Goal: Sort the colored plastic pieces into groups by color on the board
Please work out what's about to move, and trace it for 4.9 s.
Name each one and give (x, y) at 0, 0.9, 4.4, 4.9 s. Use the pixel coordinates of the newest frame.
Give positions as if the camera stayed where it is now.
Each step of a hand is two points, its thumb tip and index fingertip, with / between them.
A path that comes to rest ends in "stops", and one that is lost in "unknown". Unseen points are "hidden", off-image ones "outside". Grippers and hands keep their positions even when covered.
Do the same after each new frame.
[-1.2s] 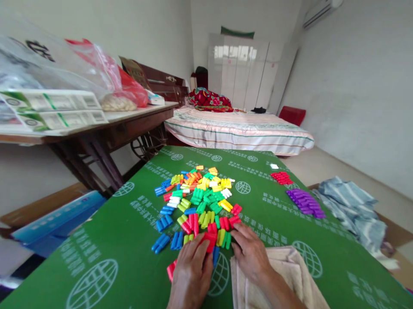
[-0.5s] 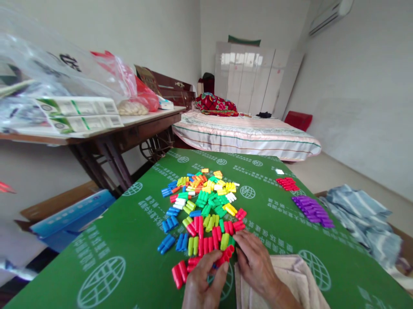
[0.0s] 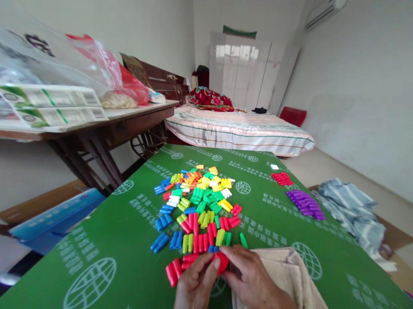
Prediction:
red ribbed plastic piece: (221, 262) (221, 275) (293, 215) (295, 216)
left hand: (221, 262)/(220, 258) (218, 266)/(222, 266) unknown
right hand: (227, 271)/(215, 255) (228, 285)/(217, 263) (291, 217)/(294, 210) (293, 218)/(296, 211)

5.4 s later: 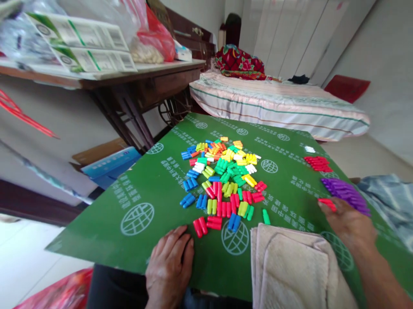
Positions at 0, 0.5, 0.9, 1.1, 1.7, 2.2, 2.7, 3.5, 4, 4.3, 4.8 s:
small red plastic piece: (214, 223) (212, 222) (235, 223) (254, 215) (293, 213) (287, 215) (285, 214) (287, 209) (322, 222) (312, 225) (309, 224)
staggered red plastic piece: (235, 203) (235, 203) (235, 203) (235, 203) (235, 203) hidden hidden (241, 198) (305, 201) (316, 204) (317, 204)
left hand: (191, 243)/(191, 236) (191, 244)/(191, 237) (191, 242)/(191, 236) (191, 243)/(191, 235) (193, 243)/(191, 234) (230, 206)/(240, 199) (235, 208)/(238, 201) (241, 201)/(238, 200) (300, 204)/(297, 202) (312, 208)/(309, 203) (314, 207)/(311, 204)
right hand: (320, 201)/(328, 200) (215, 234)/(214, 225) (236, 225)/(239, 231) (254, 217)/(256, 223) (292, 214)/(292, 222) (287, 218)/(287, 220) (287, 217)/(286, 216) (289, 211)/(284, 212) (330, 224)/(315, 225) (319, 227)/(306, 228) (317, 228)/(301, 226)

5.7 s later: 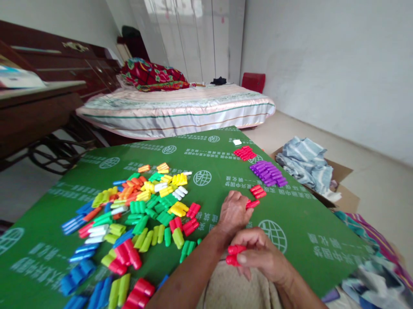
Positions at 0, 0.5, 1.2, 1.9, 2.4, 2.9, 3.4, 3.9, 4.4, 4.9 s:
small red plastic piece: (236, 255) (243, 237) (241, 228) (242, 226) (235, 213) (232, 199) (236, 195) (240, 194) (246, 194) (248, 194)
left hand: (251, 209)/(248, 208) (244, 204)/(242, 206) (238, 223)/(243, 219) (245, 231)/(244, 219) (236, 216)/(236, 214) (232, 203)/(232, 202) (234, 198)/(234, 197) (239, 198)/(239, 198) (244, 195)/(242, 195) (244, 195)/(245, 199)
right hand: (238, 260)/(232, 260) (247, 238)/(241, 243) (244, 223)/(239, 236) (245, 222)/(239, 239) (242, 223)/(233, 235) (238, 231)/(231, 234) (241, 231)/(240, 232) (258, 208)/(255, 199) stops

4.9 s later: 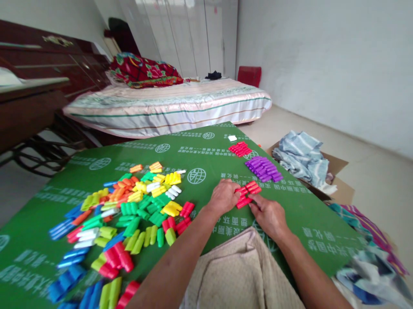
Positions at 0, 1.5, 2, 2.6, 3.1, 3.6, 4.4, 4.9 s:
small red plastic piece: (242, 191) (241, 193) (241, 192) (241, 194) (243, 201) (240, 199) stops
staggered red plastic piece: (244, 202) (243, 201) (243, 201) (244, 203) (250, 209) (245, 208) stops
staggered red plastic piece: (119, 257) (119, 257) (119, 257) (119, 257) (119, 257) (119, 257) (121, 263) (179, 260)
left hand: (239, 193)/(240, 196) (240, 209)/(239, 206) (240, 209)/(239, 206) (243, 210)/(240, 204) (254, 219)/(241, 209) (165, 253)/(165, 250) (115, 260)/(117, 253) (174, 259)/(177, 254)
right hand: (253, 204)/(248, 197) (253, 204)/(249, 197) (254, 203)/(251, 196) (254, 204)/(252, 198) (259, 208)/(261, 202) unknown

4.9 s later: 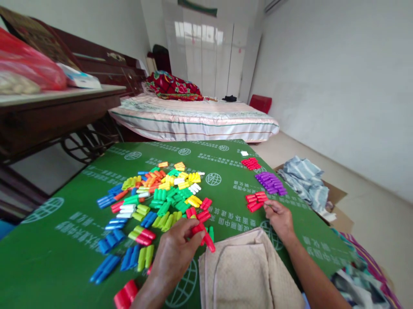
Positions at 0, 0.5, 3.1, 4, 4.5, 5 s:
staggered red plastic piece: (204, 235) (235, 250) (267, 206) stops
left hand: (202, 232)/(202, 231) (232, 244)/(231, 243) (211, 294)/(212, 299) (137, 282)/(143, 278) (113, 274)/(117, 270) (98, 221)/(93, 223)
right hand: (264, 205)/(264, 205) (245, 262)/(238, 244) (276, 208)/(273, 208) (277, 212)/(276, 210) (219, 248)/(215, 249) (157, 305)/(156, 276)

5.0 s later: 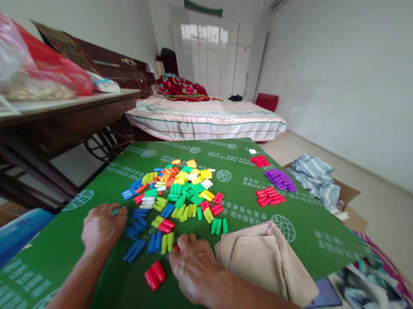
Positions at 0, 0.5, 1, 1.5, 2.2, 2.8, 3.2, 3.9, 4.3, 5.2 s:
wide red ribbed plastic piece: (177, 251) (177, 254) (179, 264) (174, 270) (170, 278) (268, 186) (272, 189) (273, 190) (271, 191) (267, 194)
left hand: (126, 208)/(120, 210) (134, 197)/(123, 200) (134, 203)/(128, 205) (133, 205)/(127, 204) (131, 205)/(126, 204) (134, 200)/(126, 203) stops
right hand: (181, 280)/(177, 257) (177, 302)/(177, 271) (196, 268)/(187, 270) (195, 276)/(178, 274) (185, 275)/(180, 271) (277, 189)/(269, 185) (281, 192)/(276, 192) (281, 193)/(272, 188) (261, 200)/(253, 192) (227, 219)/(231, 217)

